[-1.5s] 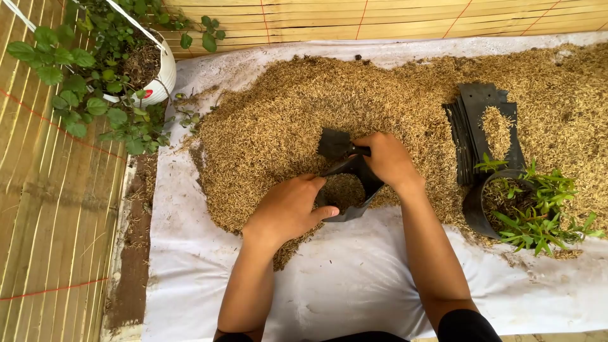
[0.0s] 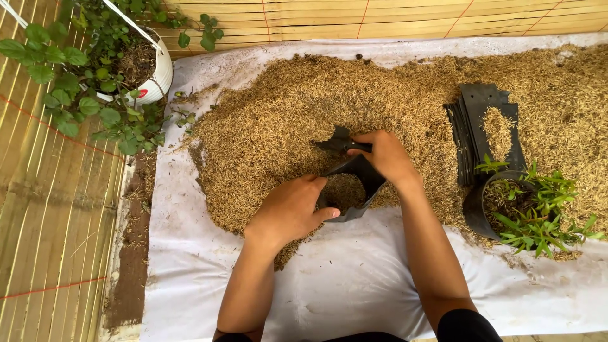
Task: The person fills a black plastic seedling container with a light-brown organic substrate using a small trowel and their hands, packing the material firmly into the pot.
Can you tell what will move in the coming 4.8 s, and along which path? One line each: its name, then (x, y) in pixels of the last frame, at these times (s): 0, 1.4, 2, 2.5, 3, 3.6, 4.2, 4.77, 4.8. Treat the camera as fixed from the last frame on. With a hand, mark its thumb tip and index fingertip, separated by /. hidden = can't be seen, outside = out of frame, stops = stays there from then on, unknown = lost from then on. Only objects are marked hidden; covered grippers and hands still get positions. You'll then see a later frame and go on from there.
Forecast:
small black trowel: (342, 143) (347, 136) (339, 141) (387, 143) (394, 148) (365, 166) (361, 157) (367, 152) (365, 152)
left hand: (337, 213)/(322, 183) (329, 220)/(323, 182) (328, 221)/(323, 182) (335, 217)/(319, 190) (326, 223)/(323, 179) (321, 222)/(323, 192) (321, 224)/(322, 198) (322, 219)/(322, 182) (321, 219)/(321, 182)
right hand: (350, 152)/(350, 141) (363, 152)/(362, 136) (346, 156)/(346, 144) (406, 162)/(404, 136) (353, 177)/(346, 160) (359, 178)/(347, 169) (353, 166)/(348, 158) (370, 141)/(369, 155) (368, 141)/(367, 155)

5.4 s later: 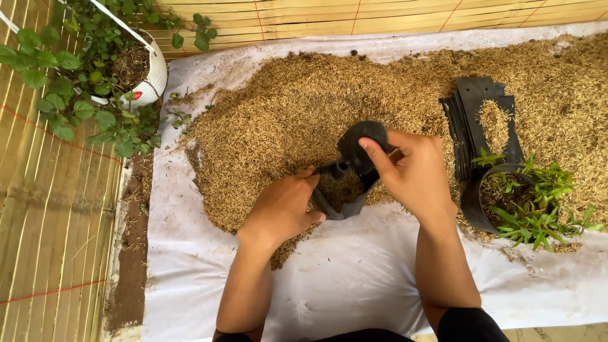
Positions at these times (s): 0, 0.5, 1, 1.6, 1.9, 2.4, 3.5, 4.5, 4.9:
small black trowel: (359, 149) (351, 152) (369, 149) (381, 167) (378, 175) (375, 176) (365, 155) (360, 151) (376, 158)
left hand: (315, 216)/(316, 179) (318, 219)/(317, 179) (316, 219)/(318, 179) (350, 212)/(348, 213) (350, 212)/(349, 218) (336, 214)/(334, 219) (320, 212)/(320, 183) (317, 218)/(317, 181) (328, 229)/(328, 198)
right hand: (363, 137)/(364, 153) (349, 138)/(360, 160) (373, 138)/(382, 155) (378, 161)/(395, 181) (376, 173)/(392, 188) (375, 170)/(391, 189) (370, 146)/(378, 166) (363, 141)/(365, 152) (374, 148)/(389, 171)

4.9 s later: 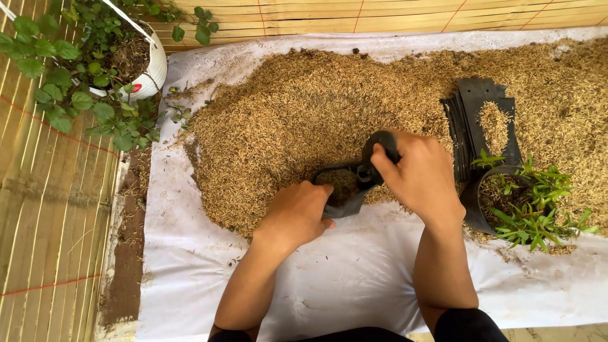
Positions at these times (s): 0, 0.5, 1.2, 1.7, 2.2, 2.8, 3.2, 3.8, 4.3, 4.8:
small black trowel: (376, 155) (372, 152) (347, 151) (372, 145) (377, 165) (375, 174) (368, 163) (374, 173) (370, 174) (353, 180)
left hand: (327, 225)/(327, 195) (342, 247)/(340, 222) (334, 232)/(335, 211) (324, 220)/(325, 201) (324, 219)/(329, 207) (344, 213)/(340, 223) (349, 217)/(342, 219) (340, 211)/(342, 219) (325, 219)/(325, 211) (324, 215)/(330, 214)
right hand: (375, 145)/(389, 168) (373, 138)/(385, 164) (344, 143)/(359, 168) (374, 133)/(375, 145) (377, 152)/(380, 168) (372, 171)/(382, 182) (371, 154)/(378, 176) (371, 162)/(394, 185) (377, 159)/(387, 183) (358, 177)/(364, 188)

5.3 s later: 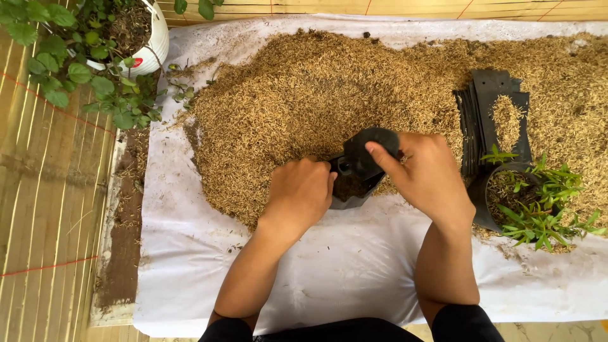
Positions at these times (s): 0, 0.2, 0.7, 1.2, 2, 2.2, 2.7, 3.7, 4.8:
small black trowel: (366, 152) (375, 148) (356, 149) (390, 139) (373, 139) (388, 139) (382, 167) (370, 142) (377, 145)
left hand: (332, 179)/(323, 185) (331, 184)/(322, 194) (324, 180)/(314, 189) (331, 187)/(320, 176) (356, 171)/(324, 168) (356, 172)/(326, 168) (342, 174)/(327, 177) (321, 183)/(320, 179) (341, 187)/(333, 160)
right hand: (372, 144)/(381, 162) (381, 141)/(394, 164) (358, 143)/(376, 167) (398, 122)/(415, 161) (375, 127)/(394, 158) (392, 130)/(410, 164) (381, 156)/(407, 182) (371, 132)/(387, 159) (380, 135)/(396, 166)

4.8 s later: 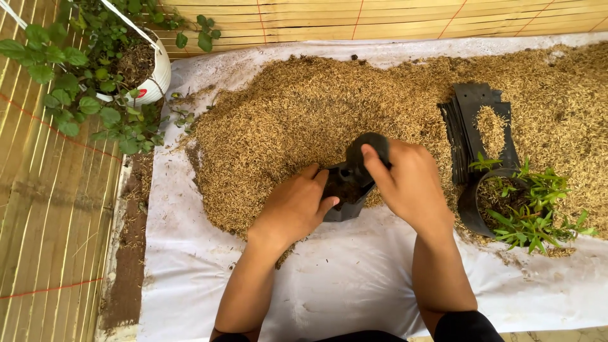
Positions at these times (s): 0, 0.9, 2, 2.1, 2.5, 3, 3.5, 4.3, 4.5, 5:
small black trowel: (362, 159) (420, 155) (415, 189) (416, 186) (426, 190) (379, 193) (405, 186) (355, 163) (352, 174) (355, 156)
black plastic seedling bag: (346, 195) (351, 189) (343, 190) (342, 189) (342, 187) (336, 191) (335, 190) (327, 197) (330, 197) (333, 195)
left hand: (332, 200)/(324, 175) (353, 219)/(347, 199) (339, 223)/(326, 197) (342, 220)/(330, 194) (344, 219)/(339, 207) (345, 228)/(347, 225) (342, 229)/(345, 219) (331, 222)/(338, 218) (332, 223)/(337, 222) (334, 227)/(332, 216)
right hand: (364, 149)/(382, 177) (430, 193)/(438, 174) (423, 215)/(437, 204) (427, 212)/(446, 202) (441, 224)/(454, 211) (386, 213)/(396, 207) (421, 214)/(432, 198) (323, 199)/(318, 181) (339, 186)/(331, 183) (347, 166)/(343, 154)

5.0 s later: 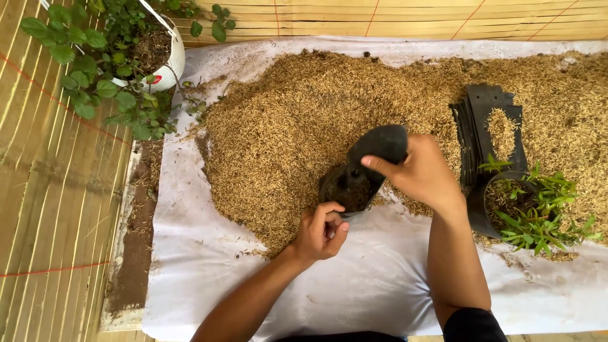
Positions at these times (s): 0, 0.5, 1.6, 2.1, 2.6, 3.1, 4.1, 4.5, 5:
small black trowel: (374, 152) (387, 155) (360, 160) (354, 151) (386, 145) (365, 160) (362, 158) (362, 147) (381, 157)
left hand: (347, 222)/(345, 211) (347, 223)/(345, 211) (342, 218)/(346, 210) (341, 215)/(350, 210) (347, 218)/(356, 206) (341, 214)/(344, 202) (342, 215)/(345, 202) (344, 216)/(349, 204) (351, 221)/(354, 212)
right hand: (366, 162)/(362, 150) (380, 160)/(380, 148) (369, 156)/(368, 156) (356, 148)/(356, 152) (391, 137)/(386, 140) (364, 159)/(372, 170) (357, 157)/(374, 181) (362, 144)/(369, 168) (380, 157)/(393, 175)

